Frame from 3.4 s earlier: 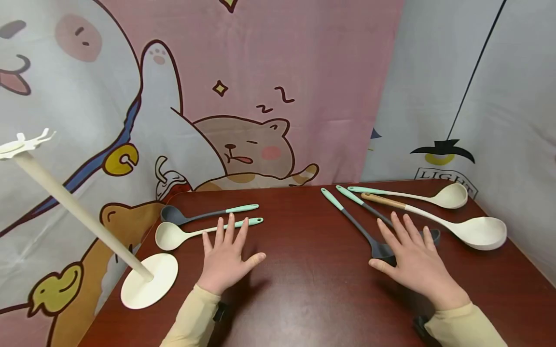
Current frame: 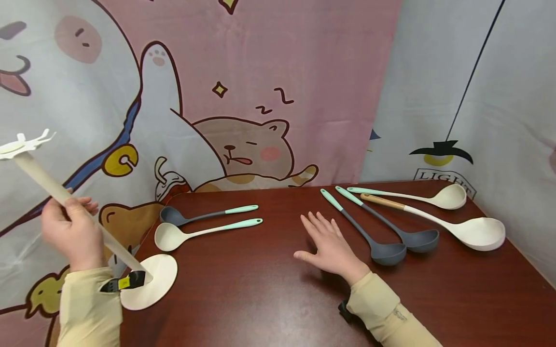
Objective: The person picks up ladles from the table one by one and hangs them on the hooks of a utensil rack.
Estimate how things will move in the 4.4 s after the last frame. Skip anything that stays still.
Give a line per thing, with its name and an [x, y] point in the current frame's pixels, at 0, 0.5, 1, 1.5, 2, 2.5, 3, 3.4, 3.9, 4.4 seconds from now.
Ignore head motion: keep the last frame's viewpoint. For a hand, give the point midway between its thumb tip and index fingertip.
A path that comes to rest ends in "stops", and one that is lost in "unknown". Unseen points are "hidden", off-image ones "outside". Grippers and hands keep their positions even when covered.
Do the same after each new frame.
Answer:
white utensil rack: [89, 223] [92, 222] [132, 206] [194, 196] [240, 186] [278, 180] [296, 176] [306, 174] [309, 174] [313, 174]
left hand: [69, 194] [72, 193] [114, 173] [184, 157] [236, 146] [277, 139] [299, 136] [311, 134] [316, 136] [321, 137]

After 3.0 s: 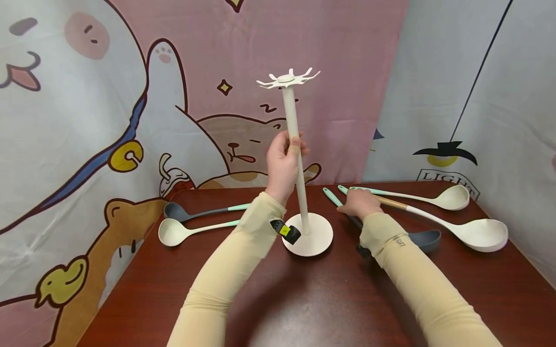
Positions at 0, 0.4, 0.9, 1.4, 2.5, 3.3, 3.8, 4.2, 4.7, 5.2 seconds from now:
white utensil rack: [300, 173] [309, 172] [312, 173] [316, 172] stops
gray ladle with mint handle: [357, 223] [357, 223] [357, 223] [357, 223] [357, 223] [357, 221] [357, 220] [358, 216] [358, 210] [359, 205]
left hand: [303, 134] [315, 133] [320, 135] [325, 136] [330, 139] stops
right hand: [347, 208] [349, 211] [349, 216] [349, 217] [350, 219] [355, 215] [356, 215] [358, 214] [357, 207] [360, 199]

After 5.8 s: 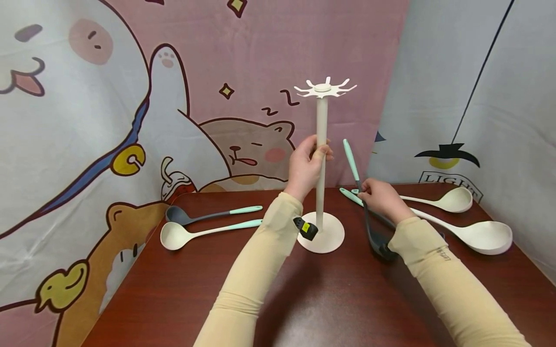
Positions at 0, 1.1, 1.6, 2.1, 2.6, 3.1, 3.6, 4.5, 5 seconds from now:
gray ladle with mint handle: [363, 200] [365, 189] [368, 177] [368, 160] [368, 150] [364, 145] [356, 145] [351, 145] [349, 146]
right hand: [364, 195] [368, 186] [372, 175] [371, 161] [371, 148] [367, 147] [359, 146] [353, 147] [350, 147]

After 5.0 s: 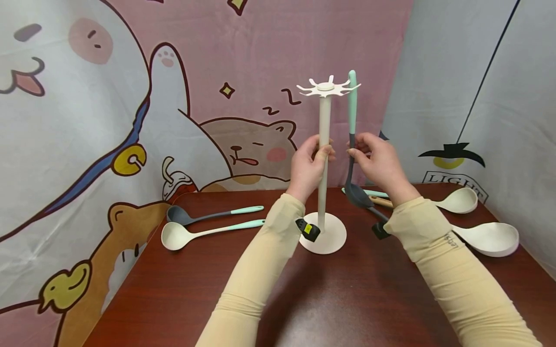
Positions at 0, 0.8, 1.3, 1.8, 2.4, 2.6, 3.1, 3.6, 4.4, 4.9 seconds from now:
gray ladle with mint handle: [352, 147] [348, 151] [347, 151] [343, 151] stops
right hand: [353, 147] [349, 152] [348, 152] [349, 153] [353, 165] [357, 172] [362, 189] [363, 200] [367, 207] [370, 209]

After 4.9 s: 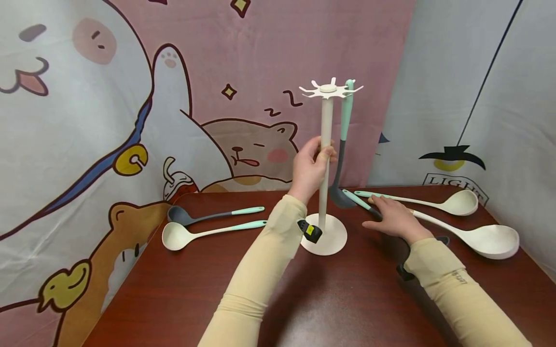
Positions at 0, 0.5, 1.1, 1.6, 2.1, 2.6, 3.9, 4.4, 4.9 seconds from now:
gray ladle with mint handle: [378, 214] [378, 214] [378, 214] [378, 214] [378, 214] [385, 220] [386, 213] [385, 209] [386, 204]
right hand: [371, 210] [378, 212] [382, 215] [387, 222] [388, 226] [391, 226] [392, 219] [389, 210] [389, 206]

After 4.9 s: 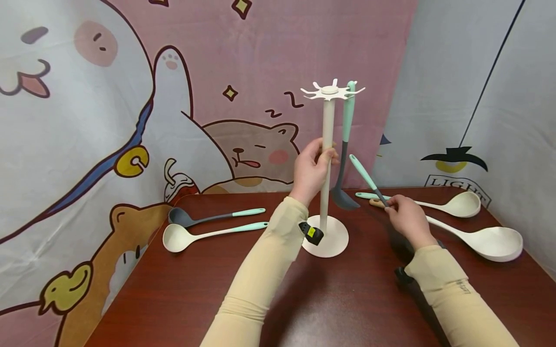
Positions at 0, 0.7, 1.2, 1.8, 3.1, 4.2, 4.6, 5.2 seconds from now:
gray ladle with mint handle: [387, 205] [387, 197] [387, 189] [388, 176] [387, 162] [374, 162] [370, 163] [363, 165]
right hand: [391, 207] [391, 197] [392, 189] [395, 179] [390, 168] [378, 168] [375, 170] [366, 176]

